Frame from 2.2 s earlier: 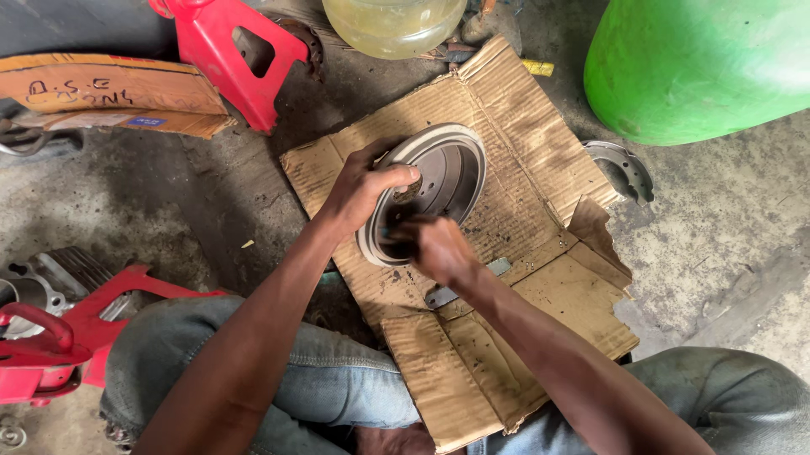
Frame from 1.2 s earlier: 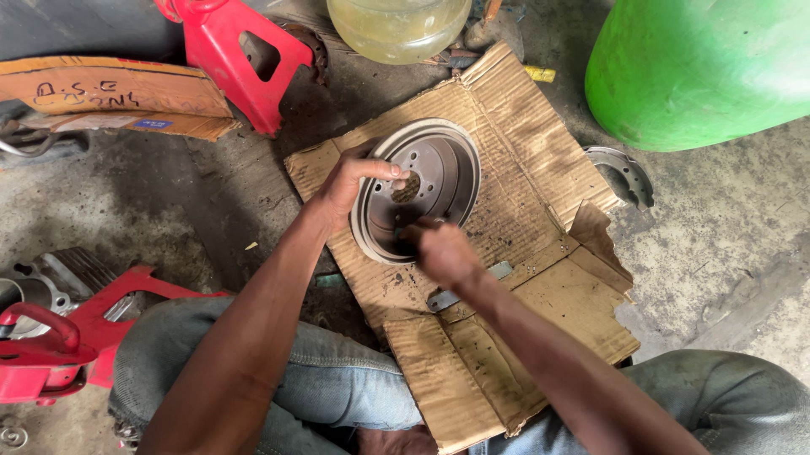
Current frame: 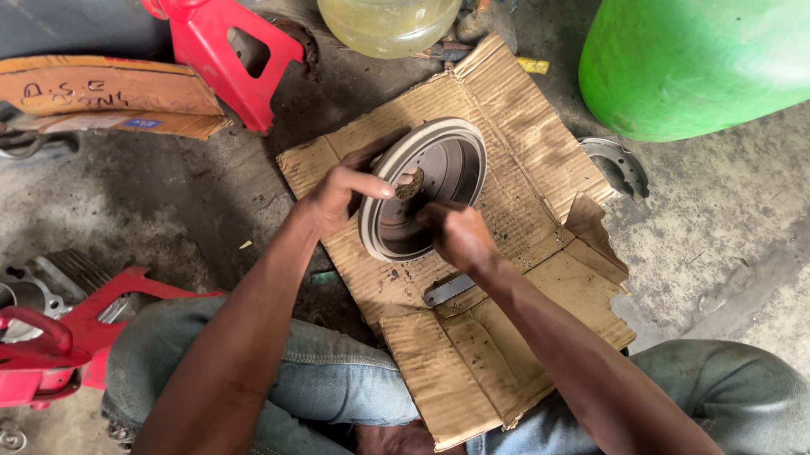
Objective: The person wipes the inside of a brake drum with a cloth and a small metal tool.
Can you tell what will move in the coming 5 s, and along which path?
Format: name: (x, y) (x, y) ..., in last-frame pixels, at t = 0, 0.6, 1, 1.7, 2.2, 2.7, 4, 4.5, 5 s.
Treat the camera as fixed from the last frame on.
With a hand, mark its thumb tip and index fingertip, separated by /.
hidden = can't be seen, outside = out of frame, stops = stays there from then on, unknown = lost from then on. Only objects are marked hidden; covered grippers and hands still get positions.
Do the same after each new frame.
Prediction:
metal brake drum: (423, 188) (432, 190) (415, 172) (478, 170) (394, 157) (425, 187) (433, 182) stops
small blue-backed sandpaper piece: (413, 219) (439, 205) (443, 200) (484, 216) (452, 209) (470, 209) hidden (498, 228) (498, 228)
left hand: (381, 190)/(407, 144) (390, 154)/(406, 148) (399, 190)/(405, 137) (457, 220)/(452, 135) (363, 172)/(369, 140) (406, 186)/(383, 143) (422, 148)/(394, 159) (419, 152)/(391, 159) (422, 151)/(403, 161)
right hand: (437, 220)/(417, 211) (447, 195)/(439, 187) (455, 193)/(446, 185) (472, 212)/(475, 191) (448, 208)/(470, 179) (474, 203)/(470, 193) (433, 271)/(398, 250) (421, 322)/(403, 312) (444, 328)/(435, 304)

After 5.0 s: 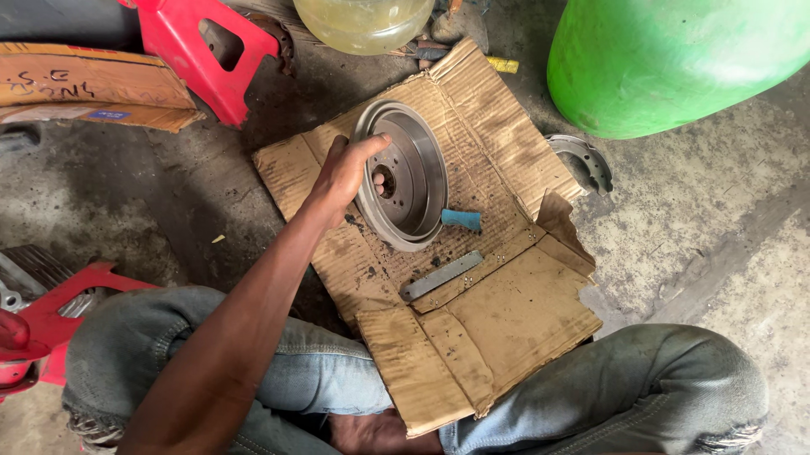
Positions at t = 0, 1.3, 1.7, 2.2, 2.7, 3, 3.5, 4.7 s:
metal brake drum: (400, 174) (399, 175) (400, 173) (322, 113) (250, 92) (247, 97) (253, 100) (291, 126)
dirty grey-white cloth rag: hidden (437, 248) (437, 225) (379, 237) (323, 122) (336, 177) (329, 103) (384, 301)
left hand: (386, 138)/(370, 150) (383, 147)/(365, 144) (386, 149)/(372, 148) (299, 97)/(306, 96) (222, 78)/(205, 69) (224, 82)/(202, 66) (230, 89)/(213, 72) (279, 115)/(264, 95)
right hand: (405, 307)/(396, 284) (470, 255)/(462, 246) (438, 263)/(423, 249) (418, 262)/(407, 251) (374, 146)/(371, 155) (358, 158)/(370, 164) (359, 118)/(364, 108) (457, 300)/(436, 307)

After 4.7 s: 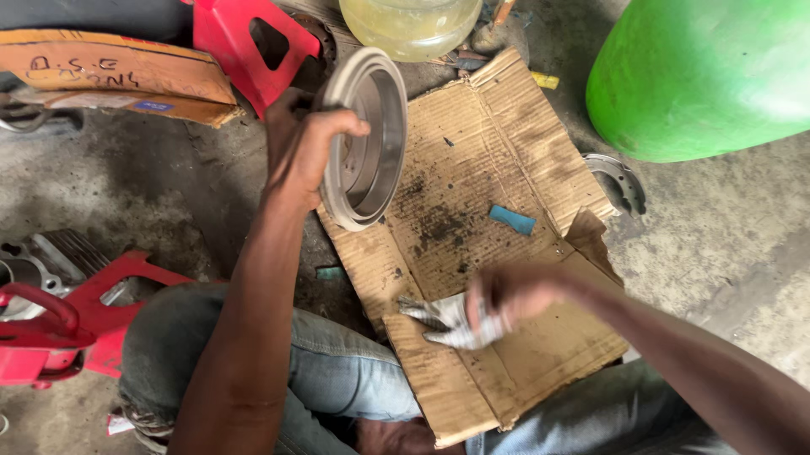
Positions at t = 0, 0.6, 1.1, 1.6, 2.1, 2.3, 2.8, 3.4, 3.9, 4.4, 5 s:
metal brake drum: (362, 138) (420, 173) (425, 171) (437, 178) (432, 173) (433, 176) (458, 182) (453, 187) stops
small blue-backed sandpaper piece: (511, 219) (511, 219) (522, 222) (415, 203) (412, 212) (415, 214) (423, 221) (419, 220) hidden hidden (435, 226)
dirty grey-white cloth rag: (453, 321) (550, 268) (553, 275) stops
left hand: (355, 128)/(336, 105) (410, 164)/(399, 142) (411, 167)/(397, 145) (419, 186)/(420, 138) (413, 178)/(411, 139) (415, 178)/(414, 142) (419, 185)/(433, 148) (420, 188)/(424, 158) (431, 185)/(428, 155) (435, 179)/(429, 157) (434, 178)/(428, 156)
right hand: (495, 317)/(473, 322) (539, 229)/(529, 238) (511, 232)/(502, 222) (417, 217)/(401, 207) (430, 220)/(403, 205) (407, 220)/(385, 205) (442, 230)/(420, 215) (434, 237)/(410, 217) (430, 227)/(409, 213) (443, 235)/(415, 219) (447, 234)/(423, 226)

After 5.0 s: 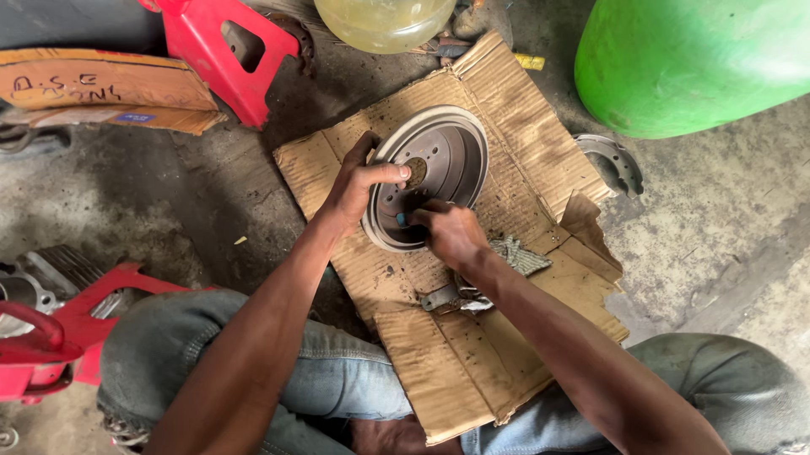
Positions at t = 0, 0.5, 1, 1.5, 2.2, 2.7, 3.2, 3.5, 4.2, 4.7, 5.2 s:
right hand: (428, 227)/(403, 220) (404, 224)/(384, 212) (427, 228)/(401, 217) (416, 227)/(395, 217) (409, 228)/(385, 212) (424, 224)/(410, 218) (401, 219)/(384, 209) (422, 229)/(399, 214) (423, 231)/(395, 218) (413, 226)/(388, 216) (425, 227)/(399, 222)

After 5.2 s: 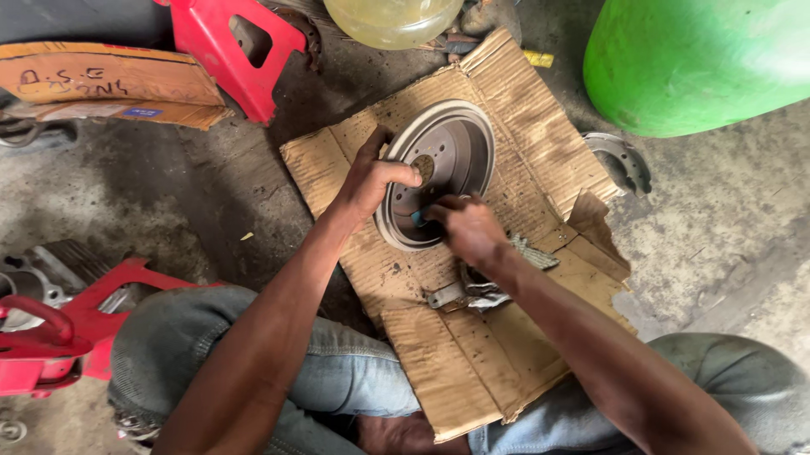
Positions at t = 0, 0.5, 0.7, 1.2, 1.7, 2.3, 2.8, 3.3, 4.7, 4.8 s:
left hand: (412, 175)/(407, 143) (407, 177)/(389, 134) (407, 178)/(402, 143) (406, 176)/(402, 145) (404, 178)/(392, 137) (404, 176)/(402, 142) (407, 176)/(404, 148) (399, 175)/(399, 143) (400, 176)/(390, 134) (403, 178)/(391, 136)
right hand: (434, 225)/(409, 219) (421, 230)/(397, 219) (438, 228)/(413, 215) (422, 232)/(400, 214) (437, 229)/(401, 217) (443, 225)/(406, 219) (428, 236)/(403, 217) (441, 240)/(398, 220) (435, 224)/(410, 211) (434, 226)/(414, 213)

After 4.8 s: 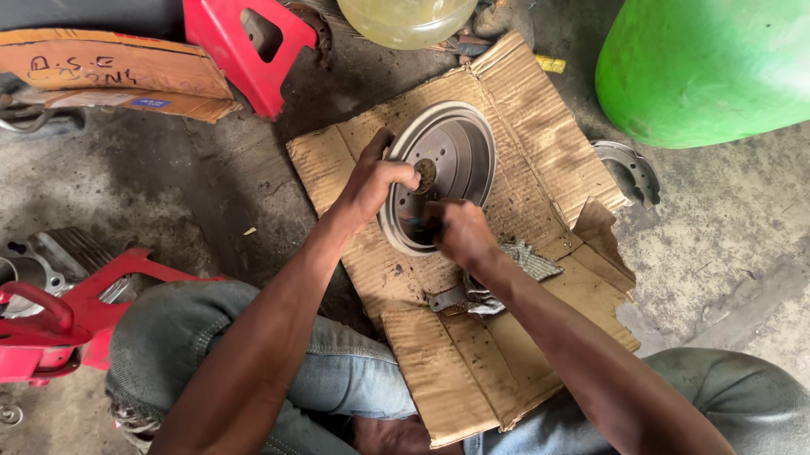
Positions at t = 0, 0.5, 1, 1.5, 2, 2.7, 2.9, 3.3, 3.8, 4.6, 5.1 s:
small blue-backed sandpaper piece: (420, 225) (393, 228) (406, 233) (406, 232) (406, 230) (414, 232) (416, 231) (420, 230) hidden hidden (420, 234)
left hand: (410, 180)/(399, 136) (422, 169)/(424, 148) stops
right hand: (438, 229)/(419, 214) (427, 239)/(404, 229) (435, 224)/(411, 220) (417, 230)/(401, 224) (433, 230)/(413, 223) (425, 235)/(412, 235) (430, 237)/(403, 228) (452, 236)/(420, 227) (425, 240)/(400, 219) (413, 222)/(397, 214) (441, 235)/(420, 222)

